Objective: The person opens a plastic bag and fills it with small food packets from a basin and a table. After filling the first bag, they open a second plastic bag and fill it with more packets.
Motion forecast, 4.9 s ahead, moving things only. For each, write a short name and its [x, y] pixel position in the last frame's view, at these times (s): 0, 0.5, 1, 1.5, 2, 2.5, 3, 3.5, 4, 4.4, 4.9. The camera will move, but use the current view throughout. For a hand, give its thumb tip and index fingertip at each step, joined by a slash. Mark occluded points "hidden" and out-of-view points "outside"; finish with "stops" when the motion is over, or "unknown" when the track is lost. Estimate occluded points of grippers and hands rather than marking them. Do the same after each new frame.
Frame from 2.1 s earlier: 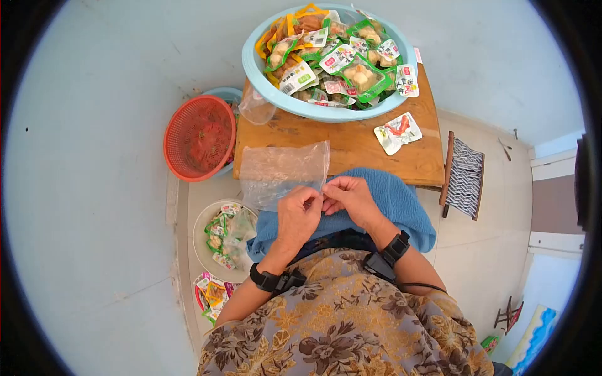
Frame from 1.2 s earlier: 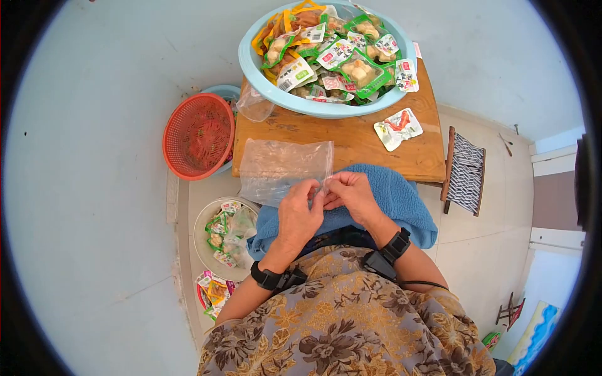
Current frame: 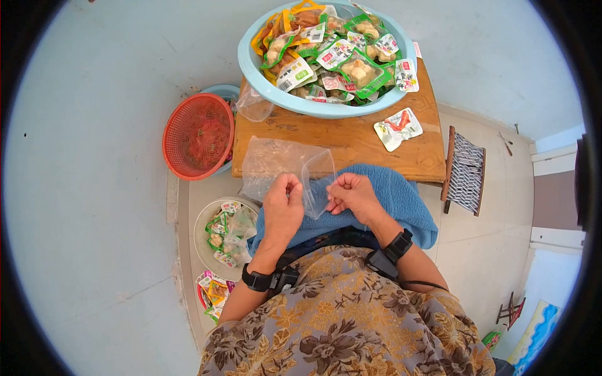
clear zip plastic bag: [287, 169] [288, 168] [288, 164] [292, 153] [286, 163] [291, 166] [292, 168] [291, 171] [283, 175] [286, 168] [300, 163]
green and white food packet: [353, 67] [353, 67] [353, 67] [353, 67] [353, 67] [353, 67] [365, 50] [400, 139] [398, 171] [404, 174] [358, 187]
left hand: [298, 185]/[296, 185] [326, 205]/[313, 187] [318, 202]/[311, 183] [299, 186]/[299, 179] [304, 194]/[309, 179] [314, 196]/[315, 190] [317, 196]/[316, 190] [320, 192]/[318, 189] [318, 194]/[317, 194] [321, 183]/[319, 177] [340, 182]/[340, 170]
right hand: [327, 188]/[330, 190] [318, 188]/[328, 191] [311, 189]/[324, 194] [324, 182]/[334, 175] [338, 166]/[334, 155] [359, 71]/[370, 48] [364, 70]/[374, 50] [411, 134]/[412, 123] [403, 171]/[401, 165] [422, 171]/[416, 167] [365, 194]/[359, 184]

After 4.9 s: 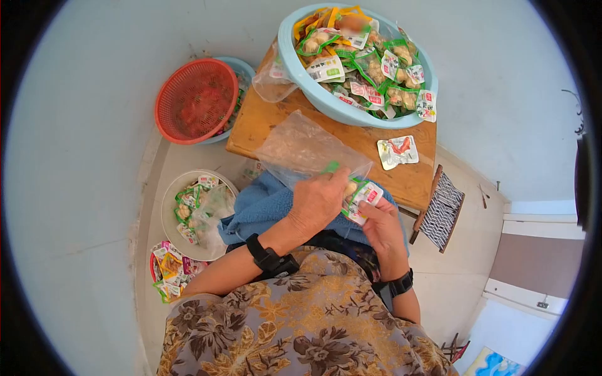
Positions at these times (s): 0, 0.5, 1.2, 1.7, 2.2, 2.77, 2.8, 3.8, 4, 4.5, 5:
green and white food packet: [354, 194] [295, 158] [290, 153] [291, 144] [281, 155] [284, 150] [284, 151] [288, 152] stops
green and white food packet: [412, 102] [412, 102] [412, 102] [412, 102] [412, 102] [412, 102] [412, 102] [370, 193] [352, 209] [349, 214] [350, 217]
left hand: [342, 184]/[346, 172] [343, 189]/[347, 177] [345, 190]/[351, 175] [342, 182]/[344, 171] [341, 177]/[344, 166] stops
right hand: [362, 202]/[357, 191] [330, 198]/[321, 188] [325, 181]/[317, 177] [303, 156]/[302, 152] [304, 161]/[301, 147] [407, 148]/[403, 147] [422, 141]/[418, 139] [365, 207]/[374, 205] [356, 215]/[364, 212] [362, 226]/[374, 213] [374, 221]/[375, 208]

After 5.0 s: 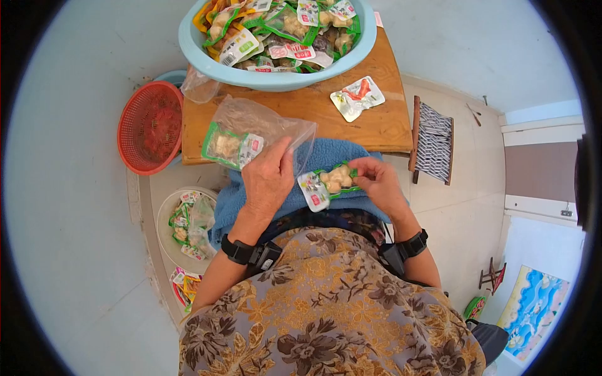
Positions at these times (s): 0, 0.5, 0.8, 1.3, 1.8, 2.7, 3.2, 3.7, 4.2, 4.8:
clear zip plastic bag: [258, 133] [256, 133] [255, 133] [252, 133] [244, 129] [247, 127] [245, 124] [246, 124] [245, 125] [250, 127]
green and white food packet: [232, 147] [232, 148] [231, 147] [228, 148] [224, 145] [223, 141] stops
green and white food packet: [328, 184] [345, 172] [348, 172] [353, 170] [319, 155] [241, 114] [243, 114] [234, 108] stops
green and white food packet: [320, 16] [320, 16] [320, 16] [320, 16] [320, 16] [320, 16] [320, 16] [320, 16] [320, 16] [330, 62]
left hand: [288, 151]/[286, 138] [289, 149]/[286, 138] [289, 150]/[288, 139] [291, 147]/[288, 135] [281, 142]/[280, 128] [301, 149]/[302, 133] [298, 144]/[295, 130] [293, 142]/[291, 127] [293, 152]/[297, 131] [289, 153]/[299, 141]
right hand: [353, 182]/[350, 168] [344, 143]/[332, 131] [361, 163]/[372, 152] [361, 171]/[364, 166] [330, 152]/[327, 146] [258, 121]/[248, 114] [260, 121]/[254, 113] [339, 97]/[337, 100] [349, 29]/[351, 23] [368, 61]/[368, 51]

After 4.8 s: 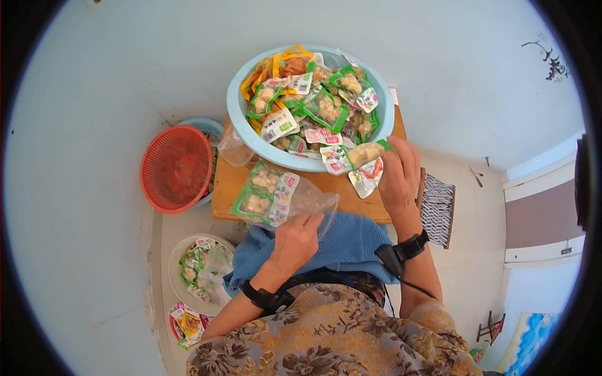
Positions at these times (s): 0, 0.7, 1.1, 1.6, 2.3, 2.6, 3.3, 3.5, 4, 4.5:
green and white food packet: [356, 156] [342, 233] [327, 241] [316, 236] [343, 238] [346, 235] [319, 222] [299, 213] [265, 211] [257, 211]
left hand: [313, 225]/[322, 216] [320, 220]/[319, 226] [321, 216]/[321, 224] [307, 206]/[313, 215] [323, 220]/[315, 226] [322, 224]/[316, 222] [320, 230]/[330, 210] [321, 228]/[330, 209] [319, 230]/[327, 213] [311, 223]/[317, 208]
right hand: [385, 157]/[386, 150] [366, 219]/[366, 217] [349, 221]/[348, 220] [336, 231]/[336, 211] [364, 235]/[355, 235] [362, 236]/[356, 229] [341, 227]/[332, 219] [325, 215]/[316, 210] [286, 208]/[278, 206] [289, 215]/[285, 213]

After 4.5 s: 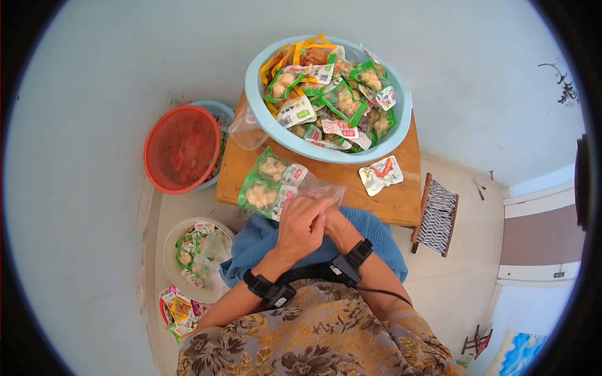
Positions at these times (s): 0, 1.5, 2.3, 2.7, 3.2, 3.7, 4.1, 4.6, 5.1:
green and white food packet: [344, 101] [350, 96] [410, 177] [384, 206] [373, 229] [342, 214] [312, 191] [285, 181] [284, 172]
left hand: [321, 215]/[328, 200] [311, 214]/[317, 203] [318, 212]/[319, 207] [318, 210]/[318, 207] [321, 210]/[320, 208] [322, 212]/[323, 206] [328, 214]/[329, 207] [319, 211]/[322, 201] [321, 216]/[325, 209]
right hand: [297, 206]/[292, 203] [329, 114]/[345, 92] [411, 172]/[412, 161] [397, 210]/[397, 203] [387, 238]/[383, 223] [349, 231]/[343, 216] [327, 209]/[320, 197] [307, 192]/[300, 189] [299, 191]/[293, 187]

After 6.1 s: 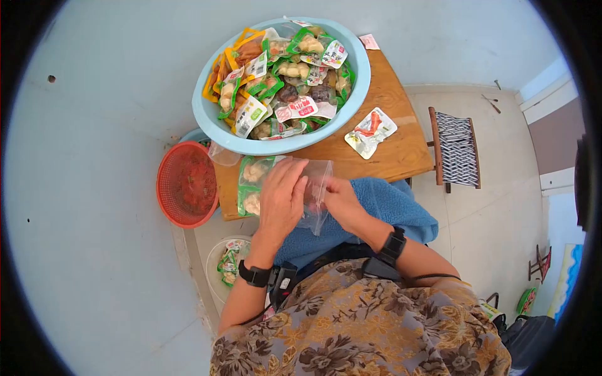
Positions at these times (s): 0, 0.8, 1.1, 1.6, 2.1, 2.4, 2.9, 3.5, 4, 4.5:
clear zip plastic bag: [296, 190] [283, 193] [291, 210] [301, 214] [305, 212] [303, 217] [329, 222] [328, 222] [312, 225] [307, 231]
left hand: [302, 176]/[303, 161] [322, 167]/[319, 167] [278, 175]/[273, 175] [237, 199]/[237, 193] [240, 203]/[246, 200] [234, 205]/[236, 199] [320, 224]/[316, 216] [310, 226]/[311, 225] [273, 232]/[269, 232] [272, 248]/[256, 251]
right hand: [311, 187]/[303, 186] [311, 251]/[312, 242] [323, 247]/[330, 240] [370, 197]/[372, 187] [371, 187]/[374, 174] [362, 197]/[362, 189] [359, 210]/[356, 201] [349, 216]/[353, 213] [360, 204]/[363, 201] [362, 184]/[367, 188]

